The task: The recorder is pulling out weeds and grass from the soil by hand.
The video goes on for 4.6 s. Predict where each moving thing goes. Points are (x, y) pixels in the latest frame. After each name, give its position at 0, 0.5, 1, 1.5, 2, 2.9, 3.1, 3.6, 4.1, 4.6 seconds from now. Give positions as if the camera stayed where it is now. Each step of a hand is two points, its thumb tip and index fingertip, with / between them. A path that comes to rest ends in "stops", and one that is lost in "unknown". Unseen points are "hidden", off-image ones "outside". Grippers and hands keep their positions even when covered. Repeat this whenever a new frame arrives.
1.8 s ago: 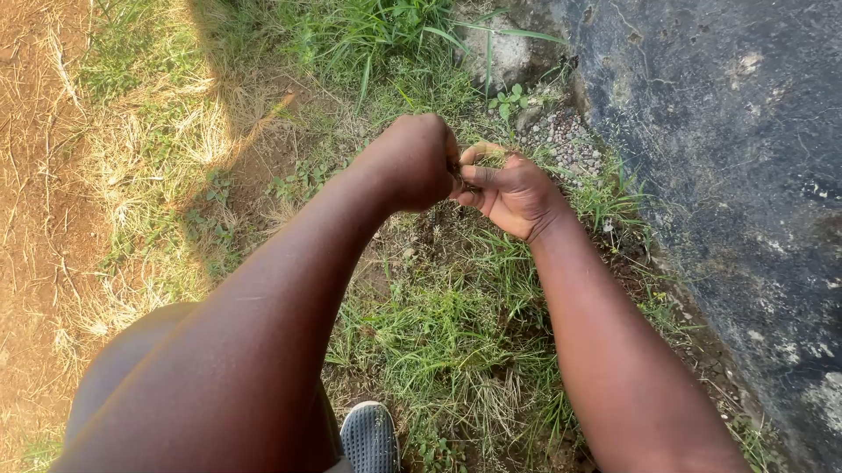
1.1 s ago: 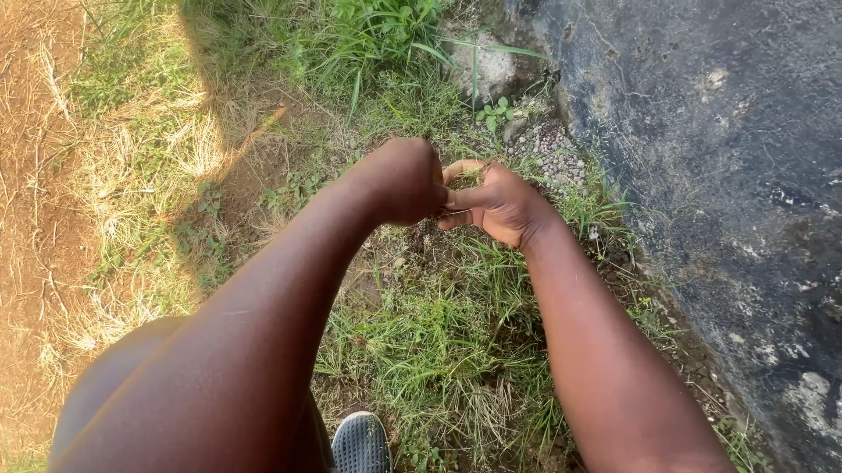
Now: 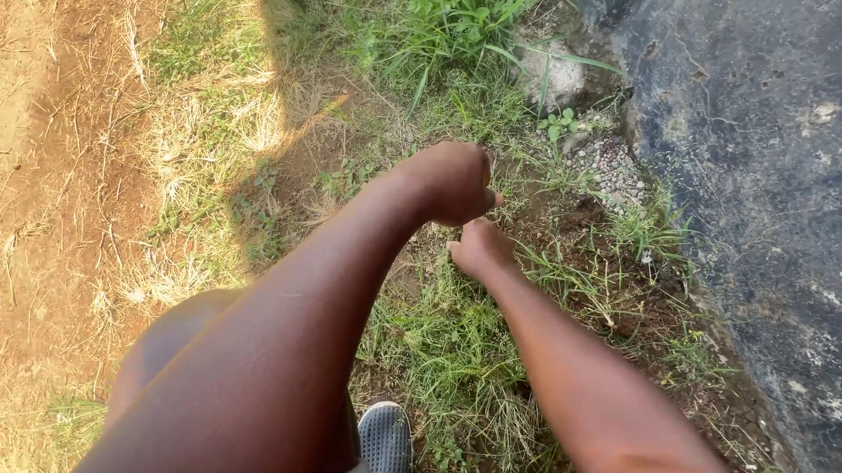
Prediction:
thin grass sprig: hidden hidden (477, 231) (503, 209) (518, 188) (515, 193) (525, 194) hidden hidden hidden
left hand: (498, 203)/(463, 207) (488, 197)/(472, 211) (493, 199)/(476, 208) (490, 200)/(465, 206) (495, 201)/(473, 205) (511, 222)/(475, 225) (491, 244)/(471, 234) (498, 209)/(464, 204) (496, 211)/(469, 210) (502, 214)/(474, 215)
right hand: (450, 245)/(469, 226) (448, 240)/(453, 225) (480, 224)/(481, 218) (489, 215)/(485, 217) (525, 186)/(513, 186) (519, 193)/(510, 195) (517, 200)/(510, 201) (500, 231)/(510, 230) (477, 234)/(492, 204) (490, 228)/(490, 218)

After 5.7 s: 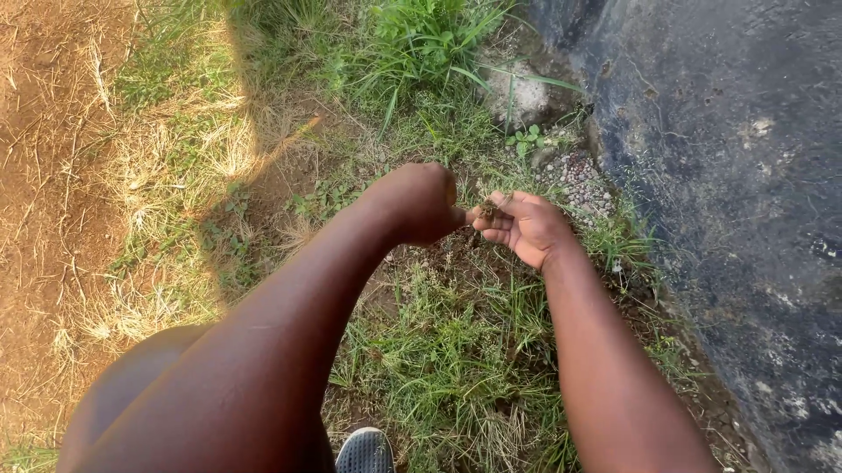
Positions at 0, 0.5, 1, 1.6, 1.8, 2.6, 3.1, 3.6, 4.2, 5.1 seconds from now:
small weed with muddy roots: (488, 209) (475, 192) (475, 192) hidden hidden hidden hidden hidden hidden hidden
left hand: (470, 217)/(428, 229) (472, 217)/(450, 198) (464, 209)/(442, 216) (457, 208)/(430, 188) (458, 206)/(433, 192) (448, 208)/(433, 197) (458, 209)/(433, 200) (459, 210)/(433, 198) (464, 212)/(435, 206) (474, 219)/(452, 200)
right hand: (498, 193)/(489, 200) (480, 182)/(467, 193) (479, 180)/(468, 186) (467, 229)/(483, 222) (463, 230)/(486, 202) (450, 204)/(457, 208) (481, 212)/(480, 210) (477, 211)/(497, 207) (487, 221)/(482, 219) (486, 205)/(477, 209)

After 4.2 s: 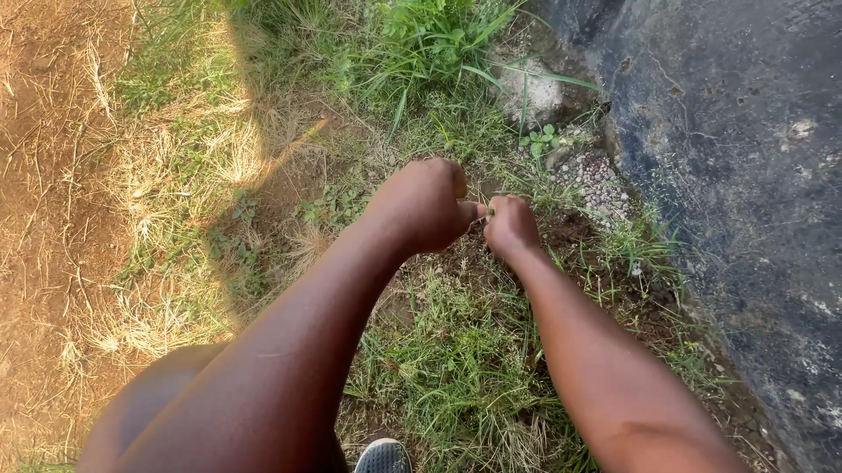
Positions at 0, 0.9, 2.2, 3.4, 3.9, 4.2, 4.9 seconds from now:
large green grass clump: (633, 247) (633, 247) (633, 247) (623, 243) (640, 250) (589, 239) (535, 250)
left hand: (482, 214)/(451, 208) (492, 222)/(468, 201) (530, 197)/(507, 203) (574, 266)/(554, 271) (575, 264)/(556, 278) (564, 235)/(547, 261) (528, 214)/(527, 213)
right hand: (498, 220)/(493, 219) (503, 205)/(493, 210) (564, 228)/(565, 238) (613, 251)/(612, 248) (612, 259)/(632, 268) (563, 243)/(560, 257) (568, 225)/(527, 235)

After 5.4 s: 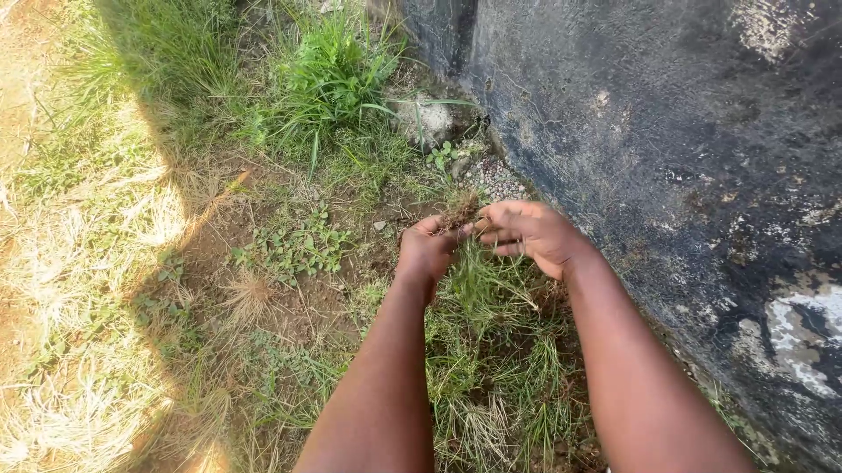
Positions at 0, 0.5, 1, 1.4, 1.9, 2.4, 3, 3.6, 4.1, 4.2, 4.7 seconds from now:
large green grass clump: (467, 246) (469, 246) (465, 249) (447, 285) (467, 319) hidden hidden hidden hidden hidden hidden
tiny thin weed: hidden hidden hidden hidden hidden hidden (555, 260) (555, 260) (555, 261) (555, 261) (486, 258)
left hand: (460, 232)/(463, 222) (471, 222)/(468, 223) (449, 207)/(460, 230) (438, 237)/(436, 248) (485, 269)/(457, 258) (467, 269)/(456, 272) (464, 249)/(445, 241) (468, 254)/(451, 258) (469, 253)/(455, 262) (468, 255)/(453, 263) (467, 247)/(459, 263)
right hand: (502, 198)/(486, 209) (484, 223)/(477, 210) (480, 225)/(473, 213) (454, 249)/(448, 237) (519, 250)/(535, 246) (448, 280)/(459, 280) (555, 268)/(572, 260) (555, 267)/(563, 241) (580, 270)/(567, 269) (583, 271)/(569, 273) (490, 264)/(496, 271)

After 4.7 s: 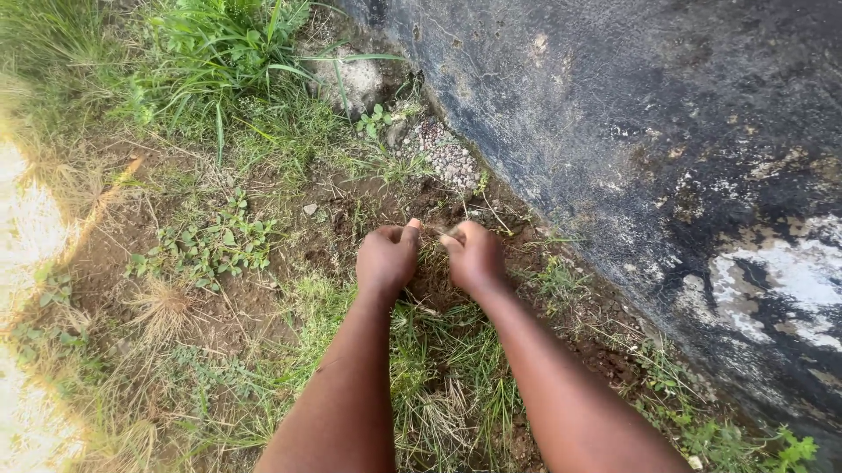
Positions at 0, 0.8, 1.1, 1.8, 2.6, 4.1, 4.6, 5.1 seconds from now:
tiny thin weed: (438, 233) (420, 241) (432, 237) hidden hidden hidden hidden hidden
sparse grass tuft: (558, 280) (558, 280) (558, 280) (558, 280) (559, 252) (428, 218) hidden hidden
left hand: (416, 224)/(410, 241) (427, 207)/(430, 201) (424, 220)/(429, 220) (444, 228)/(436, 228) (446, 229)/(437, 233) (388, 194)/(421, 209) (330, 213)/(356, 228) (356, 146)/(369, 147)
right hand: (444, 238)/(451, 245) (437, 211)/(425, 211) (441, 222)/(436, 221) (532, 273)/(588, 257) (553, 271)/(561, 267) (453, 198)/(446, 201) (408, 167)/(416, 173) (433, 158)/(455, 131)

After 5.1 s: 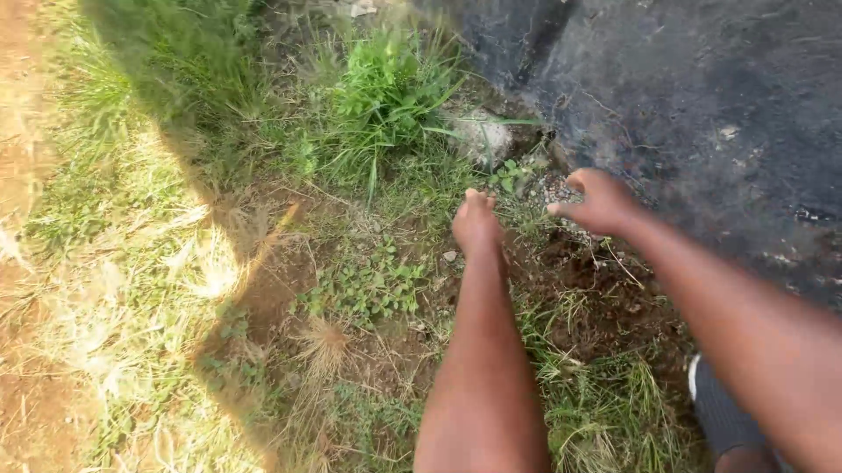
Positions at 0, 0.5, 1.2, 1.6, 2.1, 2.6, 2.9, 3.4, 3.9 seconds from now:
fine light green grass tuft: (526, 221) (526, 221) (539, 230) (530, 235) (517, 244) (519, 241) (488, 322) hidden hidden
left hand: (476, 195)/(487, 196) (474, 234)/(478, 236) (470, 256)/(470, 262) (491, 239)/(494, 243) (478, 248)/(477, 250) (433, 263)/(440, 260) (440, 274)/(440, 286) (396, 314)/(364, 327) (393, 303)/(355, 292)
right hand: (551, 209)/(571, 182) (516, 260)/(535, 225) (534, 247)/(540, 225) (498, 237)/(500, 240) (484, 239)/(481, 242) (509, 222)/(510, 221) (467, 276)/(470, 286) (471, 293)/(479, 287) (472, 295)/(484, 285)

